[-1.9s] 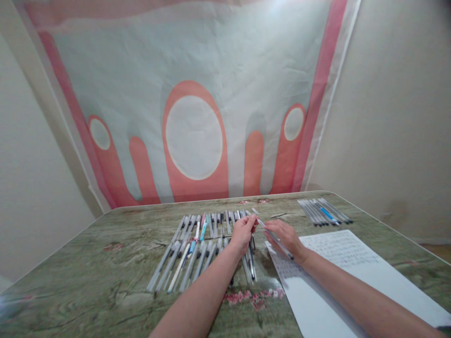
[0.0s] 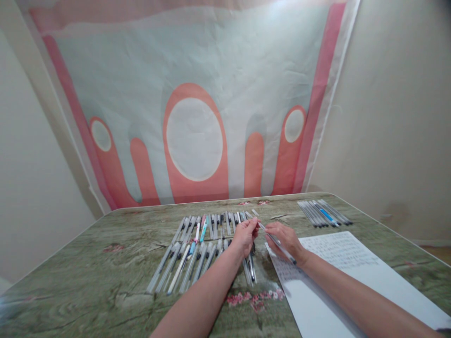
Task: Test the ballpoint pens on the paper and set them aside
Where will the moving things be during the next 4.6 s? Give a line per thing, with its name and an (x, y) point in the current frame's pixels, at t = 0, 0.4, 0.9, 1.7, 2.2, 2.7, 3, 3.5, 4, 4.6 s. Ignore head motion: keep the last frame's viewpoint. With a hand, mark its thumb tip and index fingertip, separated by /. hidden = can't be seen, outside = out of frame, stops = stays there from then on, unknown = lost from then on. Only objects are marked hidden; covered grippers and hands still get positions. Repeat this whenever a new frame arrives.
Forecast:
clear ballpoint pen: (274, 238) (275, 237) (279, 232) (289, 225) (283, 235) (280, 237) (279, 238) (278, 238) (275, 240) (259, 223)
left hand: (257, 219)/(260, 223) (258, 219)/(262, 223) (243, 204)/(250, 207) (257, 213)/(257, 210) (262, 219)/(259, 213) (257, 219)/(259, 214) (257, 219)/(259, 215) (260, 220)/(257, 218) (262, 222)/(257, 219) (253, 217)/(242, 208)
right hand: (269, 238)/(265, 233) (269, 237)/(265, 232) (272, 230)/(268, 225) (278, 221)/(274, 218) (274, 231)/(268, 225) (272, 235)/(265, 229) (271, 236)/(264, 231) (270, 236)/(266, 233) (268, 236)/(264, 234) (267, 232)/(268, 238)

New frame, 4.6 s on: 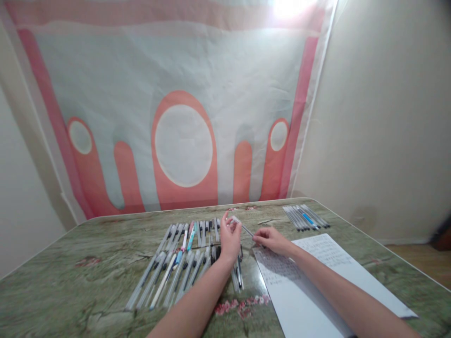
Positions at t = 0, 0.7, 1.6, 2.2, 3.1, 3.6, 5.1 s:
clear ballpoint pen: (246, 229) (287, 217) stops
left hand: (241, 224)/(230, 215) (294, 302)/(281, 259) (292, 301)/(280, 266) (260, 267)/(252, 266) (236, 239)/(231, 241) (234, 239)/(229, 241) (237, 235)/(231, 241)
right hand: (254, 238)/(256, 244) (290, 221)/(293, 220) (243, 228)/(241, 226) (237, 234)/(234, 232) (246, 230)/(245, 231) (250, 219)/(247, 221) (249, 236)/(254, 237)

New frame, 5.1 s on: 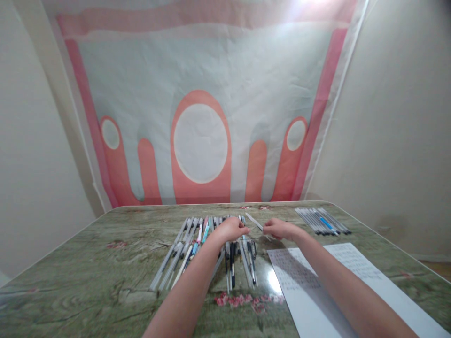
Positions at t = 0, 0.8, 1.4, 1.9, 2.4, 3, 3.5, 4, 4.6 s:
clear ballpoint pen: hidden (223, 204) (231, 208) (242, 215) (245, 214) stops
left hand: (252, 231)/(245, 236) (223, 202)/(225, 203) (234, 206)/(235, 207) (241, 213)/(242, 214) stops
right hand: (263, 233)/(268, 235) (265, 233)/(269, 230) (265, 232)/(269, 230) (263, 207)/(262, 215) (260, 213)/(261, 208) (259, 212)/(257, 209) (257, 214)/(257, 213) (258, 215)/(257, 208) (258, 216)/(257, 212)

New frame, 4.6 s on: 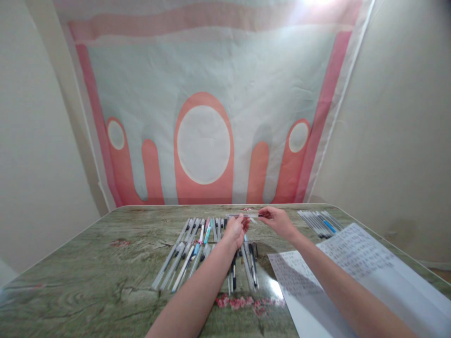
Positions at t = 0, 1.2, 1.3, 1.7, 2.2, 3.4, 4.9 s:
clear ballpoint pen: (249, 216) (247, 217) (247, 217) (248, 214) (246, 214) (248, 215) (334, 267)
white paper with handwriting: (351, 287) (351, 287) (351, 287) (351, 287) (351, 287) (351, 287) (340, 282)
left hand: (243, 214)/(243, 215) (244, 214)/(244, 216) (244, 214)/(244, 216) (244, 213)/(244, 214) (244, 211)/(244, 212) (245, 212)/(246, 213) (311, 306)/(294, 260)
right hand: (259, 218)/(259, 214) (260, 220)/(259, 217) (260, 220)/(258, 217) (259, 217)/(259, 214) (261, 215)/(262, 221) (261, 217)/(263, 224) (321, 264)/(328, 273)

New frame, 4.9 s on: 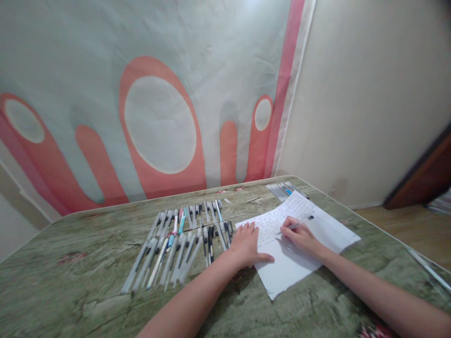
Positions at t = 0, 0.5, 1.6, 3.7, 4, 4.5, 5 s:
clear ballpoint pen: (292, 228) (294, 230) (294, 229) (231, 202) (250, 203) (258, 204) (248, 215)
white paper with handwriting: (295, 239) (295, 240) (294, 242) (294, 250) stops
left hand: (275, 263)/(262, 230) (275, 264)/(262, 230) (275, 264)/(262, 230) (275, 269)/(261, 232) (274, 268)/(262, 232) (260, 235)/(257, 216) (234, 206)/(233, 206)
right hand: (283, 228)/(288, 234) (284, 232)/(287, 236) (284, 232)/(287, 236) (231, 203)/(232, 198) (244, 205)/(246, 200) (249, 203)/(249, 197) (244, 216)/(239, 207)

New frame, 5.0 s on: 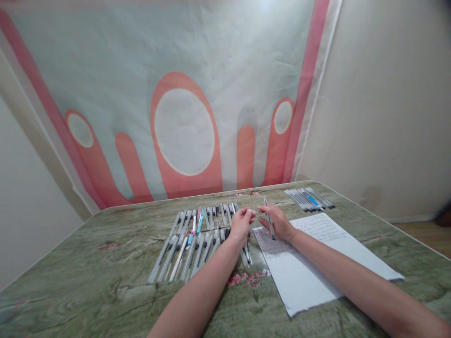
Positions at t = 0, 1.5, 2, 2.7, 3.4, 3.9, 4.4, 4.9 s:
clear ballpoint pen: (269, 218) (266, 228) (253, 217) (277, 198) (289, 198) stops
left hand: (252, 209)/(251, 209) (251, 212)/(249, 212) (243, 209)/(237, 206) (277, 247)/(272, 237) (277, 249)/(272, 239) (276, 246)/(270, 237) (234, 216)/(236, 217) (239, 218)/(234, 212)
right hand: (263, 220)/(258, 210) (260, 226)/(258, 226) (260, 214)/(258, 216) (282, 204)/(285, 207) (290, 201)/(293, 201) (242, 209)/(240, 208) (242, 213)/(236, 210) (241, 214)/(239, 214)

